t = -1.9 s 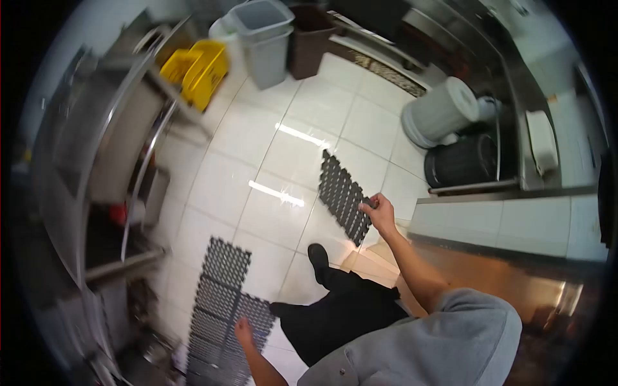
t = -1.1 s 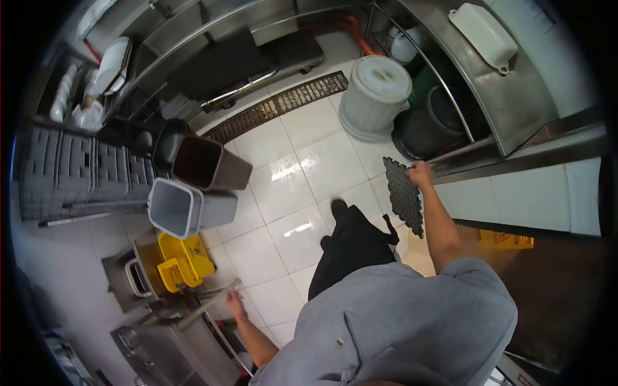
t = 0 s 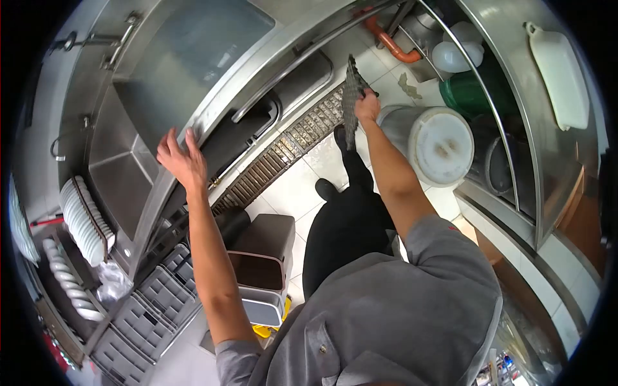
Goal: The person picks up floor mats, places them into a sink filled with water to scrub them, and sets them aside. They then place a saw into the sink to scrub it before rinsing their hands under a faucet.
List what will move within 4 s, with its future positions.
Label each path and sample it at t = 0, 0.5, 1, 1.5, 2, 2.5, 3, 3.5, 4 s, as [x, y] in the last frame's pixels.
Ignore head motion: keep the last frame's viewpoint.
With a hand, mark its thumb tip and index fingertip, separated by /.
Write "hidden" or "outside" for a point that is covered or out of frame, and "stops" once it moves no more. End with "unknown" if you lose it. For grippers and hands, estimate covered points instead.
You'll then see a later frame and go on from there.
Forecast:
black perforated rubber mat tile: [214, 37] [214, 37] [214, 37] [222, 31] [176, 67] [201, 47] [156, 48] [136, 245] [353, 364]
left hand: [190, 131]/[174, 127] [180, 99]/[168, 104] [177, 105]/[166, 110] [163, 143]/[154, 145] [157, 148]/[152, 156] [218, 222]/[215, 231] [392, 281]/[396, 283] [403, 312]/[406, 309] [461, 273]/[463, 266]
right hand: [360, 98]/[364, 93] [333, 81]/[338, 72] [320, 47]/[324, 49] [250, 50]/[257, 44] [209, 74]/[215, 68] [197, 29]/[201, 22] [114, 42]/[115, 31] [97, 245]/[86, 234] [341, 364]/[336, 364]

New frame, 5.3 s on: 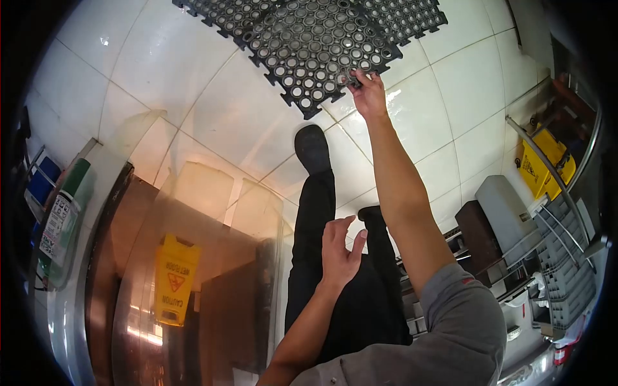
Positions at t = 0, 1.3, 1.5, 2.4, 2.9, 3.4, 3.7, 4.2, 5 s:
black perforated rubber mat tile: [319, 48] [314, 50] [315, 49] [381, 123] stops
left hand: [362, 232]/[352, 218] [357, 220]/[348, 209] [356, 219]/[349, 208] [261, 304]/[248, 285] [159, 365]/[154, 339] unknown
right hand: [358, 71]/[363, 65] [348, 72]/[349, 69] [347, 71]/[346, 70] [462, 191]/[472, 186] [519, 210]/[519, 203] [573, 215]/[566, 210] [563, 222]/[554, 220] [498, 270]/[493, 263] [387, 277]/[385, 273]

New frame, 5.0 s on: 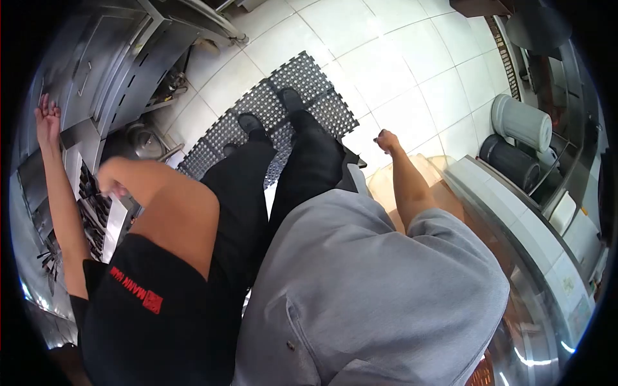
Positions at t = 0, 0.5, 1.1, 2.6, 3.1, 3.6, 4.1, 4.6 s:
left hand: [55, 126]/[62, 111] [176, 229]/[181, 217] [307, 242]/[309, 237] [248, 219]/[250, 220] [236, 197]/[237, 198] [267, 219]/[275, 217] [239, 200]/[241, 201] [222, 191]/[222, 191]
right hand: [374, 138]/[380, 136] [371, 105]/[375, 99] [389, 95]/[391, 89] [412, 168]/[415, 163] [412, 204]/[414, 200] [448, 148]/[451, 144] [421, 171]/[425, 167] [413, 172]/[418, 168]

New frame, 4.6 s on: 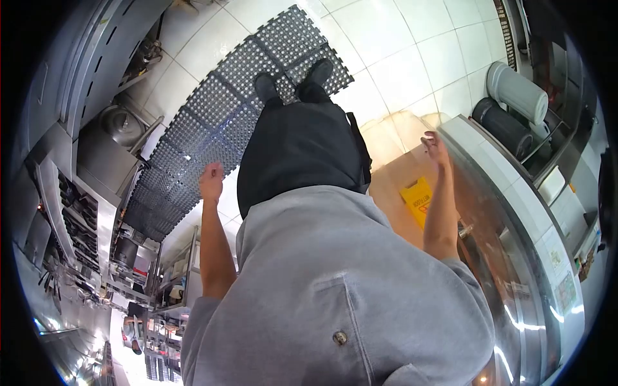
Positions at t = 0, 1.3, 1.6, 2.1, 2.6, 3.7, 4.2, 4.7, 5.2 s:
left hand: [219, 167]/[218, 165] [225, 191]/[226, 194] [238, 173]/[237, 175] [221, 141]/[219, 143] [218, 106]/[216, 107] [208, 150]/[208, 150] [197, 163]/[198, 162] [210, 136]/[212, 138] [205, 122]/[206, 124]
right hand: [421, 138]/[425, 133] [460, 138]/[470, 132] [472, 139]/[481, 136] [476, 144]/[484, 140] [416, 191]/[423, 187] [445, 146]/[452, 142] [470, 117]/[480, 111] [431, 156]/[441, 145] [415, 177]/[424, 170]

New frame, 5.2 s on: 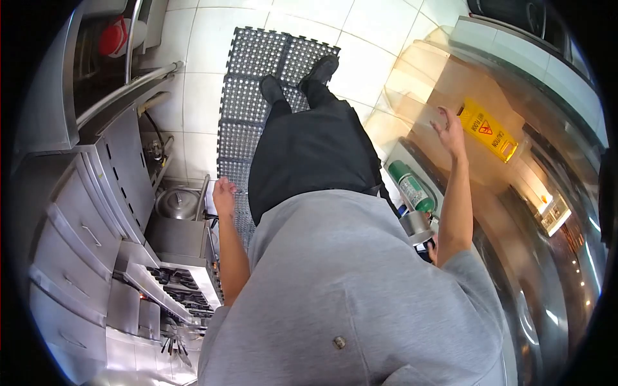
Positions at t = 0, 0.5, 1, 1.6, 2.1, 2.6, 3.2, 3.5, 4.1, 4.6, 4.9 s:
left hand: [227, 180]/[230, 180] [231, 181]/[231, 179] [237, 171]/[238, 171] [198, 164]/[201, 167] [202, 149]/[205, 150] [222, 168]/[225, 169] [308, 119]/[308, 115] [277, 134]/[275, 135] [299, 144]/[293, 145] [299, 140]/[292, 145] [283, 91]/[277, 94]
right hand: [434, 122]/[440, 108] [468, 54]/[477, 45] outside [394, 160]/[400, 153] [381, 175]/[387, 165] [389, 137]/[391, 129] [338, 93]/[338, 91] [375, 118]/[376, 115] [417, 130]/[418, 127] [401, 126]/[401, 124] [359, 90]/[359, 90]

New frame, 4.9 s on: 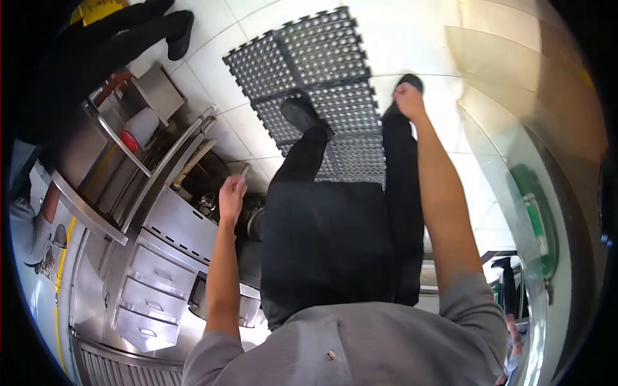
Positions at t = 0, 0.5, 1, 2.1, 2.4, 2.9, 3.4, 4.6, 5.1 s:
black perforated rubber mat tile: [323, 48] [303, 55] [240, 66] outside hidden hidden hidden hidden hidden
black perforated rubber mat tile: [261, 68] [265, 70] [256, 68] [163, 18] hidden hidden hidden hidden hidden
left hand: [243, 178]/[243, 179] [245, 88]/[244, 89] [243, 97]/[241, 98] [119, 60]/[119, 63] unknown
right hand: [393, 94]/[397, 91] [361, 69]/[367, 70] [304, 97]/[311, 102] [478, 141]/[495, 115] unknown

